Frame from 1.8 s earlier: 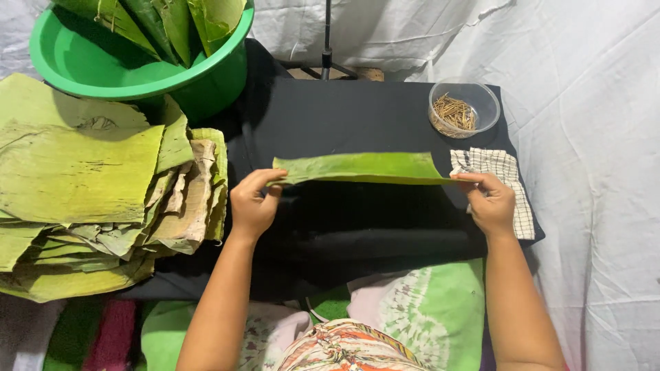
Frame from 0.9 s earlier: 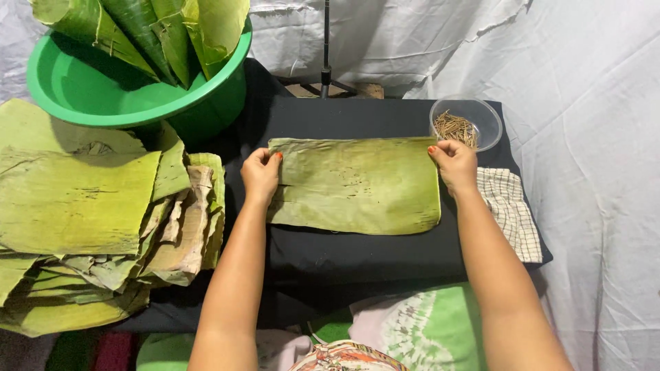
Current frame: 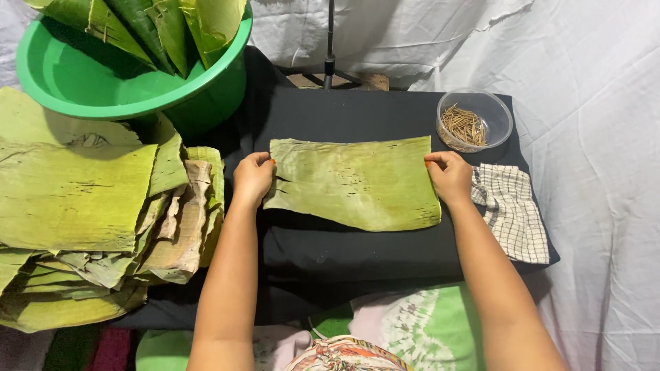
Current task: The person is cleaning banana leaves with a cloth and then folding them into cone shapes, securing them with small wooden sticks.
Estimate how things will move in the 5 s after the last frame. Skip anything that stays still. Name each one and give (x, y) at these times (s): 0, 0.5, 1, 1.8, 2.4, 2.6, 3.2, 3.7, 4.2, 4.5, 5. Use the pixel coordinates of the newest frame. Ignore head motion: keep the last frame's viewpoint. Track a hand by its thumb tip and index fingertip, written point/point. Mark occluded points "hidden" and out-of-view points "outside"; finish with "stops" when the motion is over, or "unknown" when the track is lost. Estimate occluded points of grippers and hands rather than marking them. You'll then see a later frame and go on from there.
banana leaf with a split end: (354, 182) (355, 181) (359, 179) (353, 180) (355, 179) (354, 177) (355, 176) (354, 174) (353, 172) (362, 171) (367, 174)
left hand: (272, 160)/(267, 154) (265, 159)/(269, 155) (265, 162)/(285, 162) (290, 184)/(294, 177) (300, 168)/(298, 160) (296, 170)/(299, 166) (300, 178)/(302, 175) (302, 182)/(306, 180) (299, 177)/(302, 175) (342, 182)/(314, 162) (322, 186)/(321, 142)
right hand: (429, 161)/(428, 157) (431, 162)/(429, 157) (432, 163)/(431, 157) (433, 163)/(437, 144) (430, 164)/(429, 152) (431, 163)/(430, 153) (434, 161)/(441, 140) (429, 168)/(424, 164) (423, 172)/(420, 164) (420, 173)/(417, 165) (421, 158)/(413, 161)

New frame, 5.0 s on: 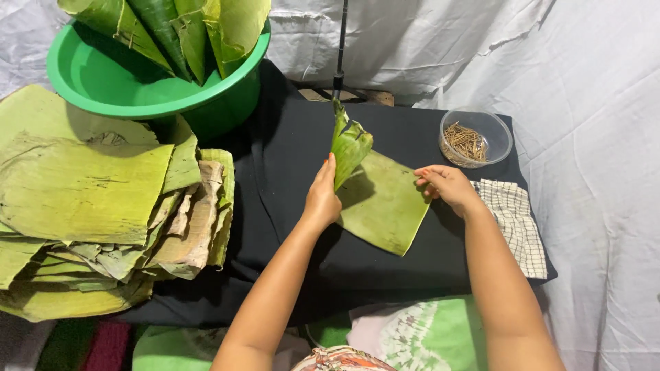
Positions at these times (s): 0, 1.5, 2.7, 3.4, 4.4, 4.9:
banana leaf with a split end: (371, 185) (370, 177) (345, 162) (356, 156) (376, 170) (377, 171)
left hand: (327, 195)/(329, 153) (334, 220)/(341, 213) (300, 164)/(301, 171) (353, 195)/(343, 149) (364, 200)/(372, 177) (356, 196)/(367, 188)
right hand: (424, 172)/(416, 175) (384, 176)/(377, 169) (382, 172)/(379, 172) (388, 170)/(381, 162) (405, 169)/(394, 159) (414, 160)/(399, 163)

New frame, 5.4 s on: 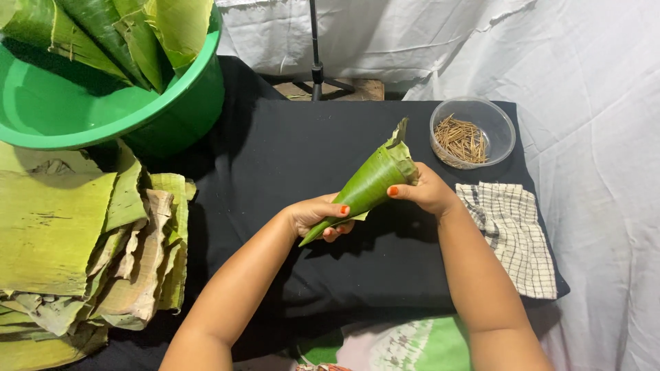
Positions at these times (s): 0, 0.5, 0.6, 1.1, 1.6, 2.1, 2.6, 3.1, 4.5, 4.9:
banana leaf with a split end: (368, 185) (373, 182) (375, 180) (376, 164) (410, 122) (418, 123) (418, 130) (407, 129) (387, 116) (390, 119)
small wooden stick: hidden hidden hidden hidden hidden hidden hidden (426, 144) (409, 152) (408, 159)
left hand: (351, 209)/(362, 204) (347, 222)/(352, 186) (351, 214)/(350, 189) (355, 199)/(354, 169) (407, 154)/(399, 147) (413, 160)/(403, 155) (412, 159)/(404, 157) (406, 157)/(391, 142) (401, 156)/(389, 139) (399, 155)/(366, 125)
right hand: (391, 192)/(381, 179) (396, 185)/(385, 171) (398, 185)/(388, 170) (451, 152)/(434, 143) (565, 140)/(548, 130) (469, 133)/(467, 132) (475, 122)/(473, 123) (435, 147)/(441, 149) (419, 154)/(420, 147) (417, 159)/(418, 151)

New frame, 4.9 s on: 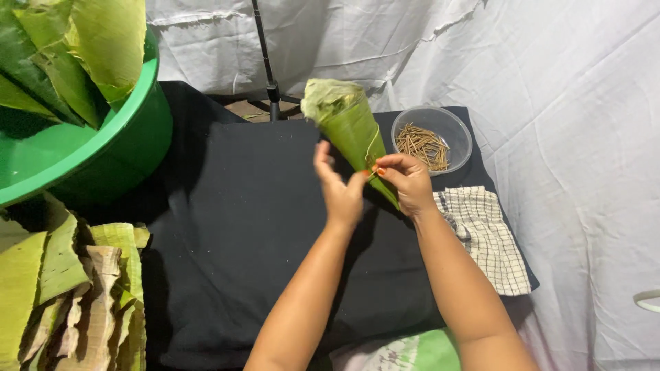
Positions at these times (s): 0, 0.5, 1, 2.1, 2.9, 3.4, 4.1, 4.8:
banana leaf with a split end: (351, 132) (328, 166) (330, 173) (333, 162) (327, 163) (333, 163) (340, 163) (342, 163)
small wooden stick: (372, 171) (358, 195) (357, 203) (364, 165) (357, 166) (360, 170) stops
left hand: (361, 169)/(324, 141) (336, 172)/(332, 165) (335, 167)/(341, 169) (347, 164)/(342, 160) (345, 164)/(342, 162) (348, 167)/(343, 162) (345, 171)/(343, 163) (345, 174)/(345, 165)
right hand: (381, 170)/(381, 162) (370, 195)/(362, 191) (369, 199)/(358, 195) (370, 170)/(371, 161) (369, 174)/(364, 167) (365, 173)/(365, 167) stops

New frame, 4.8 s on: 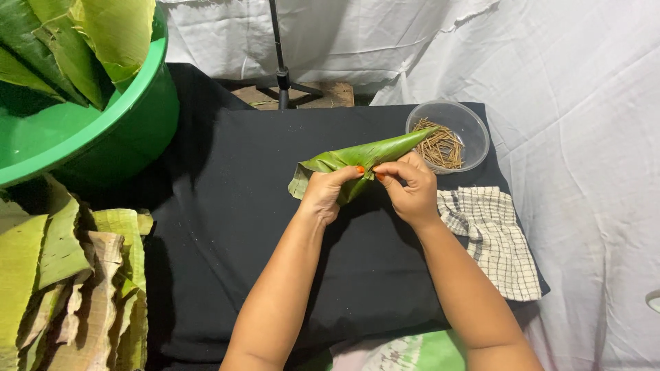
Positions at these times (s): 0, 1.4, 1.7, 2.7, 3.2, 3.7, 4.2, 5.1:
banana leaf with a split end: (356, 160) (351, 158) (357, 165) (367, 109) (429, 125) (426, 144) (415, 136) (127, 54)
left hand: (358, 171)/(358, 161) (361, 170)/(357, 159) (361, 178)/(360, 162) (374, 169)/(359, 136) (381, 185)/(379, 144) (373, 183)/(378, 166) (355, 189)/(362, 175) (106, 107)/(153, 95)
right hand: (377, 175)/(379, 169) (399, 165)/(419, 156) (426, 157)/(425, 154) (387, 170)/(388, 169) (396, 172)/(403, 146) (383, 192)/(393, 146) (437, 180)/(401, 126) (173, 45)/(88, 33)

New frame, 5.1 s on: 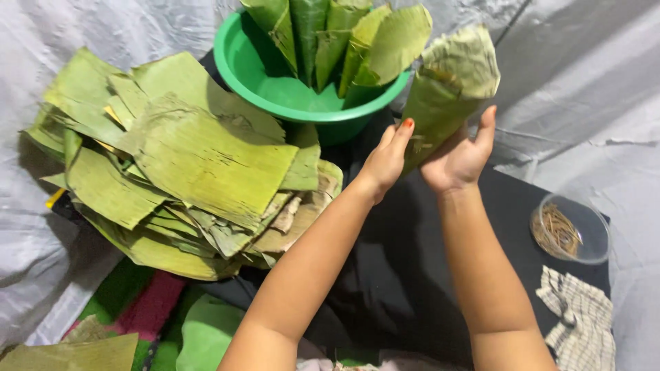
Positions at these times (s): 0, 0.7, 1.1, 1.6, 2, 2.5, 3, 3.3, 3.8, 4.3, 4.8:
banana leaf with a split end: (441, 101) (270, 8) (266, 9) (264, 3) (259, 0) (256, 3) (296, 42) stops
yellow-green banana leaf with dark streaks: (206, 165) (206, 165) (206, 165) (206, 165) (206, 165) (206, 165) (206, 165) (206, 165) (206, 165) (247, 126) (205, 164)
green banana leaf cone: (276, 26) (276, 26) (286, 14) (296, 1) (300, 16) (296, 17) (286, 33) (320, 35) stops
left hand: (409, 124)/(418, 126) (277, 36)/(280, 30) (282, 61)/(247, 12) (286, 49)/(268, 36) (274, 29)/(257, 31) (275, 28)/(256, 30) (250, 30)/(216, 9) (236, 54)/(211, 37) (233, 115)/(210, 107) (204, 122)/(195, 122) (171, 170)/(160, 163)
right hand: (496, 108)/(444, 86) (307, 8)/(292, 6) (297, 36)/(287, 36) (294, 55)/(290, 50) (291, 58)/(288, 62) (293, 53)/(295, 42) (303, 42)/(302, 33) (361, 37)/(357, 23) (314, 165)/(310, 153) (309, 182)/(310, 168) (308, 179)/(307, 168)

